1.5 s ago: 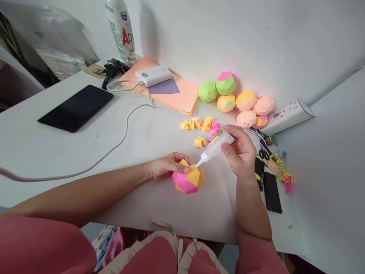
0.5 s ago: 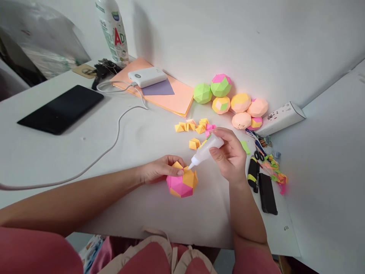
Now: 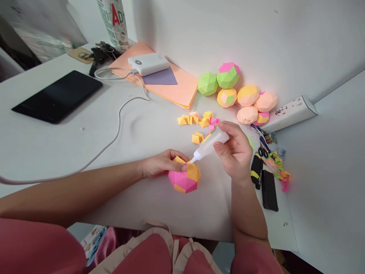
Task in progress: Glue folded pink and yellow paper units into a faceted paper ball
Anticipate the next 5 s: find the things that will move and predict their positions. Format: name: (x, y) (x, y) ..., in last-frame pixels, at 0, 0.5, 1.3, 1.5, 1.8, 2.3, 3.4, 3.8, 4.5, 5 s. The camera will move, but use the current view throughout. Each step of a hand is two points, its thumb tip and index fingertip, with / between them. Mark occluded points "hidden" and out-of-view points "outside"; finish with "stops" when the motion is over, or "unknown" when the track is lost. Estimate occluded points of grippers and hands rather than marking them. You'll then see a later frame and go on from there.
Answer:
white glue bottle: (211, 144) (209, 148) (210, 144) (207, 145) (210, 144) (207, 143) (206, 145) (208, 148) (207, 146) (206, 150)
left hand: (188, 169)/(191, 168) (187, 173)/(187, 171) (187, 173)/(185, 170) (186, 173)/(184, 171) (186, 173)/(185, 171) (186, 172)/(185, 171) (186, 175)/(184, 174) (186, 174)/(184, 174) (186, 175)/(185, 174) (185, 181)/(184, 180)
right hand: (215, 144)/(219, 128) (207, 156)/(212, 130) (207, 152)/(213, 129) (208, 151)/(212, 128) (211, 149)/(215, 126) (208, 147)/(213, 126) (208, 146)/(213, 128) (210, 148)/(208, 134) (211, 144)/(208, 133) (208, 148)/(204, 136)

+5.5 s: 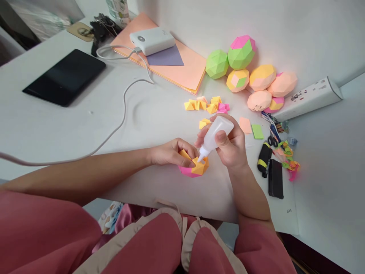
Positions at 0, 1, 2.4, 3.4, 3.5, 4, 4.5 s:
partly built pink and yellow paper ball: (193, 165) (193, 166) (194, 162) (192, 156) (192, 156) (193, 156) (192, 161)
white glue bottle: (217, 135) (215, 135) (227, 132) stops
left hand: (193, 167)/(193, 166) (193, 167)/(193, 167) (196, 159)/(196, 158) (194, 151)/(190, 153) (194, 151)/(189, 153) (194, 152)/(192, 153) (194, 156)/(192, 157)
right hand: (219, 131)/(214, 121) (218, 127)/(212, 121) (202, 146)/(205, 151) (197, 151)/(200, 154) stops

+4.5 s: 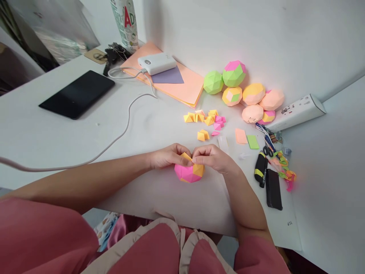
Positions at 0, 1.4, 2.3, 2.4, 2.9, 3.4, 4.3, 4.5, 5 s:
folded yellow paper unit: (205, 135) (206, 136) (201, 140) (202, 144) (201, 152) (199, 157) (198, 161) stops
right hand: (193, 159)/(197, 165) (208, 138)/(204, 133) (203, 142)/(204, 142) (204, 144)/(203, 144) (203, 151)/(201, 149) (201, 156)/(200, 154) (198, 161)/(200, 160) (199, 163)/(201, 162) (196, 163)/(198, 164)

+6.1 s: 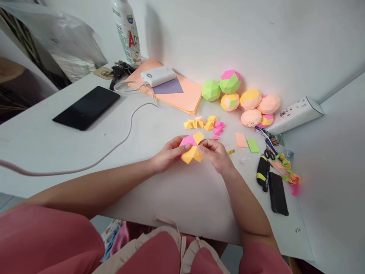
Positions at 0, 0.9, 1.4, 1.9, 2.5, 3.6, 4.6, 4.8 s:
partly built pink and yellow paper ball: (192, 148) (193, 139) (191, 140) (192, 141) (189, 141) (187, 144) stops
white glue bottle: (228, 150) (228, 150) (228, 150) (228, 150) (226, 152) (214, 161) (209, 162) (208, 163)
left hand: (190, 144)/(195, 140) (190, 147)/(196, 140) (191, 148)/(196, 141) (192, 148)/(200, 143) (188, 147)/(190, 146) (191, 149)/(195, 144) stops
right hand: (198, 146)/(199, 151) (198, 143)/(196, 144) (194, 146)/(192, 147) (194, 147)/(192, 146) (227, 153)/(222, 143) (209, 169)/(211, 157) (209, 167)/(209, 162) (208, 167)/(208, 164)

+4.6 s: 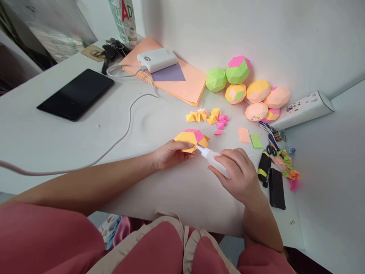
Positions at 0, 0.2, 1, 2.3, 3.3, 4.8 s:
white glue bottle: (217, 162) (216, 163) (214, 164) (221, 162) hidden (237, 155)
left hand: (195, 146)/(198, 142) (194, 145)/(198, 141) (195, 145)/(198, 142) (194, 145)/(196, 144) (192, 139)/(192, 138) (195, 143)/(198, 144)
right hand: (214, 166)/(216, 161) (213, 166)/(214, 163) (212, 168)/(212, 165) (216, 167)/(219, 161) (208, 141)/(207, 137) (201, 149)/(200, 151)

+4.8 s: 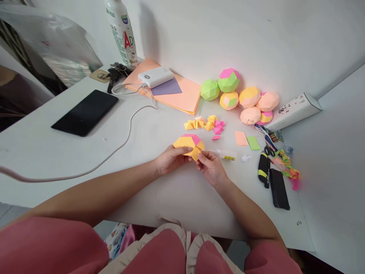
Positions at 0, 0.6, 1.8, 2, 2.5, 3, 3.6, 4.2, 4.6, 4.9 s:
partly built pink and yellow paper ball: (189, 145) (190, 145) (190, 148) (196, 151) (194, 148) stops
white glue bottle: (226, 156) (226, 156) (226, 156) (226, 156) (226, 156) (226, 156) (235, 150) (220, 157) (216, 161) (215, 160)
left hand: (193, 149)/(196, 149) (193, 150)/(194, 151) (193, 155)/(194, 155) (195, 156)/(197, 156) (194, 154)/(197, 155) (194, 153)/(195, 155) stops
right hand: (199, 154)/(199, 156) (199, 154)/(199, 156) (205, 157)/(207, 159) (203, 159)/(205, 152) (202, 160)/(200, 152) (207, 157)/(202, 151) (232, 156)/(233, 144) (220, 166)/(223, 151) (215, 172)/(219, 154) (214, 172)/(219, 154)

